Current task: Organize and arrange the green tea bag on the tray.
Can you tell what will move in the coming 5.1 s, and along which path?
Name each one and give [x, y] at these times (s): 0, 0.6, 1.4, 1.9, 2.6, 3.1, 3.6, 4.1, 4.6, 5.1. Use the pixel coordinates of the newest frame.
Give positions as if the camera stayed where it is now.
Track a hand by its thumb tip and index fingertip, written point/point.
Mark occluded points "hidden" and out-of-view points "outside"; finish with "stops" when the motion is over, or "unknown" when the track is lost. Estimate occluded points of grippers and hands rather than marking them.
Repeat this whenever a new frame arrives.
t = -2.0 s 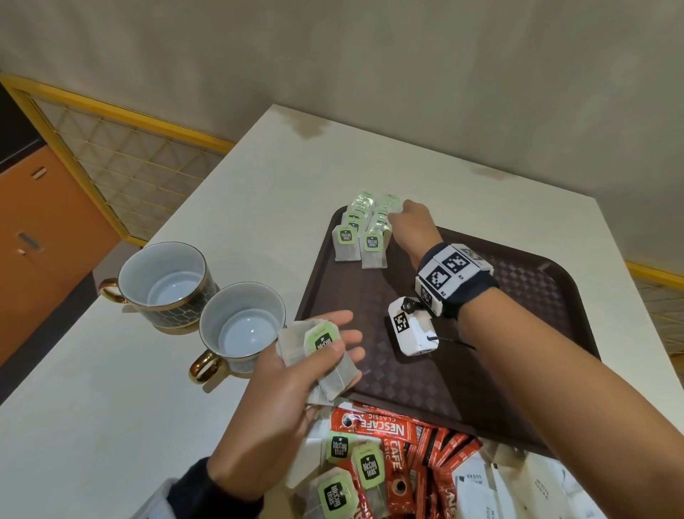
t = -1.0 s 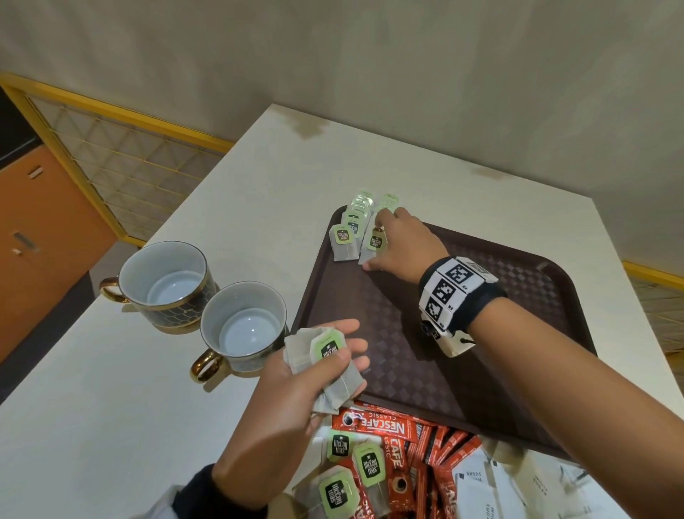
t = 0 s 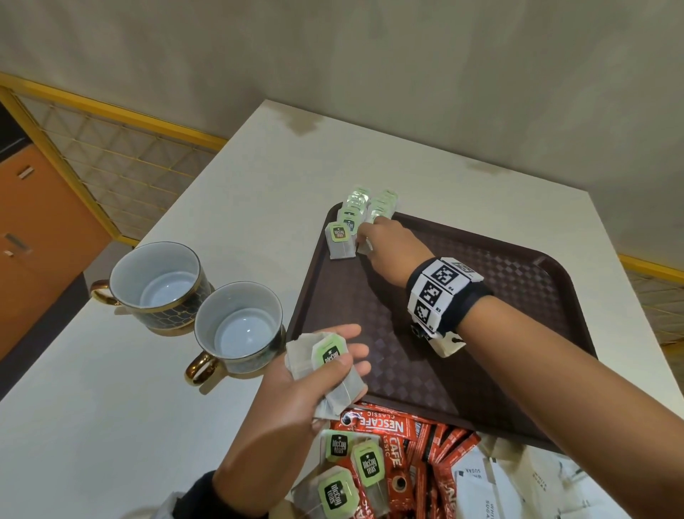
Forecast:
bunch of green tea bags: [326, 371] [319, 370] [322, 375] [326, 375] [315, 376] [316, 378] [349, 343] [372, 348] [357, 373] [342, 343]
green-tagged tea bag: hidden hidden hidden hidden hidden hidden [368, 339] [476, 326] [446, 353] [408, 329]
left hand: [352, 363]/[358, 333] [344, 362]/[350, 332] [348, 368]/[356, 338] [354, 366]/[362, 337] [340, 368]/[346, 338] [341, 371]/[351, 340] [358, 330]/[380, 310] [393, 333]/[410, 312] [395, 343]/[405, 335] [378, 318]/[384, 304]
right hand: [372, 250]/[363, 243] [333, 257]/[336, 223] [336, 240]/[333, 233] [393, 185]/[392, 197] [346, 243]/[338, 205] [338, 250]/[343, 211] [384, 293]/[384, 273] [467, 306]/[458, 304] [437, 328]/[430, 334] [409, 307]/[399, 314]

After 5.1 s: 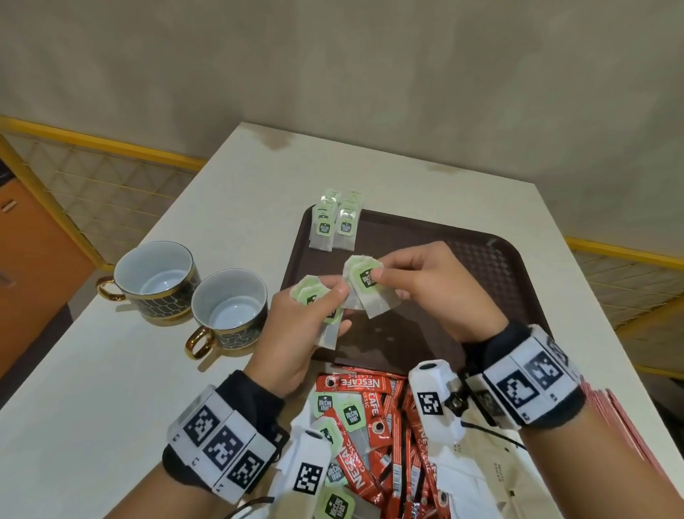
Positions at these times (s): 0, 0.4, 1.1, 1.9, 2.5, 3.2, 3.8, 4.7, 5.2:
bunch of green tea bags: [318, 306] [305, 326] [302, 336] [297, 343] [296, 341] [313, 315] [299, 304] [297, 330] [289, 336]
green-tagged tea bag: [370, 285] [357, 241] [336, 239] [343, 236] [344, 238] [340, 239] [340, 239] hidden hidden
green-tagged tea bag: hidden hidden hidden hidden hidden [342, 306] [347, 316] [345, 240] [317, 251]
left hand: [346, 282]/[352, 272] [328, 306]/[338, 295] [322, 315]/[336, 305] [317, 321]/[330, 313] [318, 322]/[325, 308] [322, 290]/[351, 288] [344, 315]/[339, 302] [319, 320]/[329, 308] [311, 323]/[321, 314]
right hand: [371, 271]/[364, 277] [355, 238]/[356, 237] [340, 237]/[349, 233] [344, 246]/[357, 227] [343, 253]/[354, 243] [333, 310]/[336, 295] [352, 303]/[350, 297] [345, 238]/[352, 233] [324, 248]/[326, 242]

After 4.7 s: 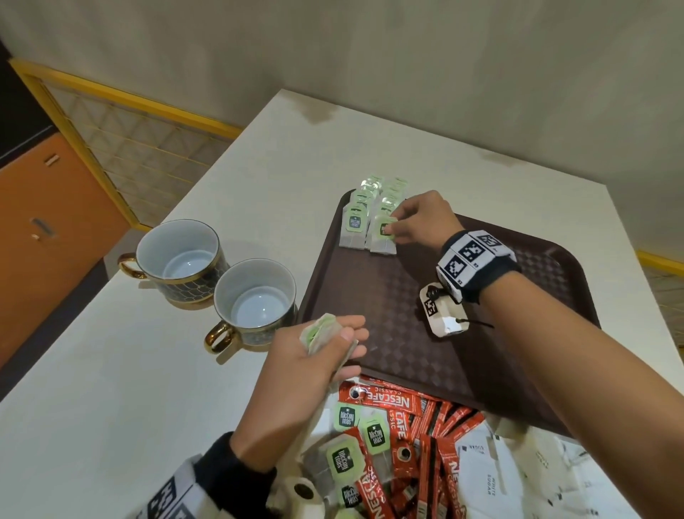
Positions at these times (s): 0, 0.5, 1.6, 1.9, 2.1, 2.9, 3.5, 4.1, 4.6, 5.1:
bunch of green tea bags: [325, 337] [316, 344] [306, 344] [307, 347] [310, 343] [307, 346] [306, 348] [300, 349] [306, 350] [308, 348]
green-tagged tea bag: [384, 235] [353, 245] [350, 238] stops
left hand: [351, 329]/[363, 317] [342, 333]/[354, 324] [335, 334]/[349, 326] [336, 337]/[351, 330] [337, 336]/[354, 326] [333, 337]/[349, 328] [333, 338]/[347, 333] [324, 337]/[342, 331] [332, 339]/[350, 337] [333, 338]/[350, 335]
right hand: [383, 232]/[391, 227] [359, 241]/[363, 235] [391, 205]/[398, 211] [379, 222]/[369, 223] [382, 222]/[383, 219] [359, 249]/[371, 220] [369, 250]/[383, 222] [345, 256]/[342, 214] [395, 179]/[413, 180] [397, 190]/[402, 193]

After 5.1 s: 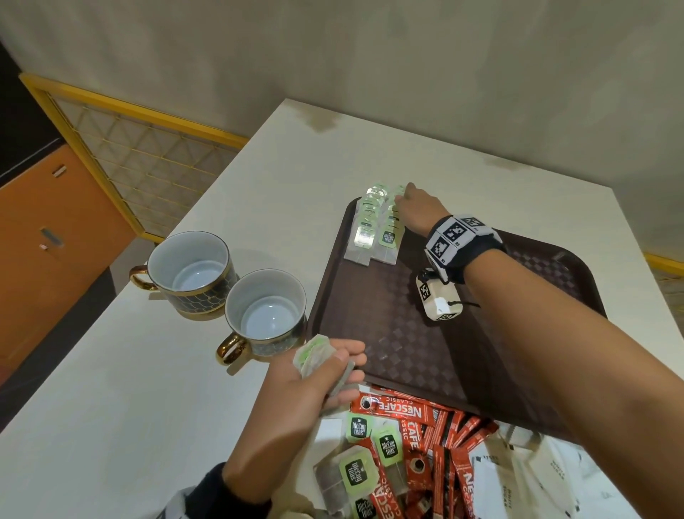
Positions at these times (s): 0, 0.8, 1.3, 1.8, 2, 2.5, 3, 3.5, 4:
bunch of green tea bags: [320, 358] [360, 335] [380, 356] [373, 342] [380, 361] [394, 267] [396, 261] [400, 261] hidden
left hand: [344, 348]/[362, 345] [364, 313]/[388, 308] [371, 320]/[406, 329] [416, 358]/[427, 341] [402, 385]/[420, 363] [387, 359]/[369, 321] [347, 351]/[356, 328] [338, 358]/[353, 338] [386, 372]/[406, 350]
right hand: [403, 197]/[408, 199] [372, 315]/[367, 283] [390, 343]/[402, 334] [392, 316]/[388, 318] [382, 364]/[376, 324] [395, 265]/[398, 250] [386, 256]/[401, 233] [400, 268]/[413, 260] [377, 255]/[382, 250]

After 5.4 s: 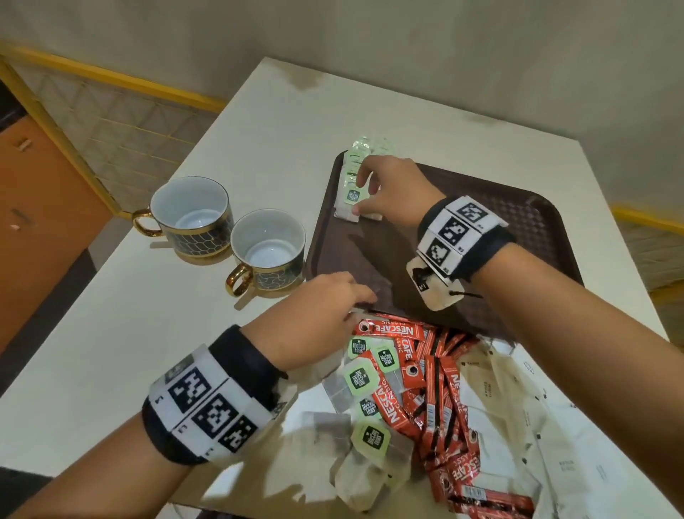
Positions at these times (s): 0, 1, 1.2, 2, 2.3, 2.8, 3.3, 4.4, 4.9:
handful of green tea bags: hidden [404, 330] [390, 344] [340, 327] [268, 304] [221, 311] [226, 307] [279, 313] [271, 321]
green-tagged tea bag: hidden hidden hidden hidden hidden hidden hidden [355, 375] [400, 450]
left hand: [363, 309]/[382, 294] [305, 300]/[307, 304] [332, 267]/[350, 286] [350, 271]/[391, 308] [293, 300]/[315, 275] [241, 296]/[264, 276] [248, 279]/[265, 274] [290, 308]/[305, 281] [283, 314]/[294, 291]
right hand: [351, 210]/[359, 188] [406, 334]/[398, 319] [396, 346]/[379, 333] [352, 307]/[345, 285] [346, 325]/[340, 319] [304, 424]/[298, 355] [296, 381]/[276, 347] [358, 386]/[341, 359] [398, 447]/[388, 432]

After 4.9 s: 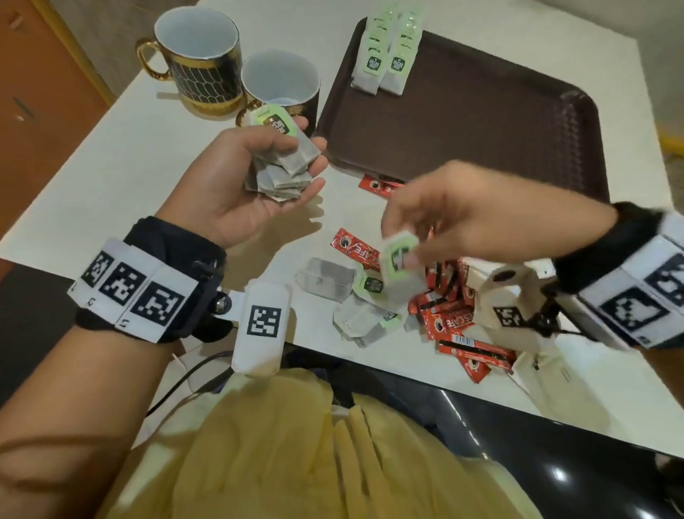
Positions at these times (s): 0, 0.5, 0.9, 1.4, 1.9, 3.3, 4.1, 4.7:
handful of green tea bags: [281, 152] [292, 157] [278, 148] [260, 142] [320, 138] [345, 106] [324, 123] [314, 141]
green-tagged tea bag: [401, 268] [380, 247] [369, 255] [372, 223] [395, 115] [398, 81] [364, 80] [363, 78]
left hand: [293, 145]/[306, 121] [304, 152]/[320, 131] [289, 143]/[305, 122] [273, 129]/[292, 112] [348, 125]/[365, 121] [377, 98]/[379, 99] [357, 111]/[356, 125] [345, 126]/[342, 139]
right hand: [399, 267]/[390, 251] [379, 246]/[376, 233] [354, 246]/[351, 242] [374, 232]/[374, 220] [403, 115]/[414, 91] [403, 77]/[408, 73] [373, 71]/[376, 68] [362, 70]/[360, 57]

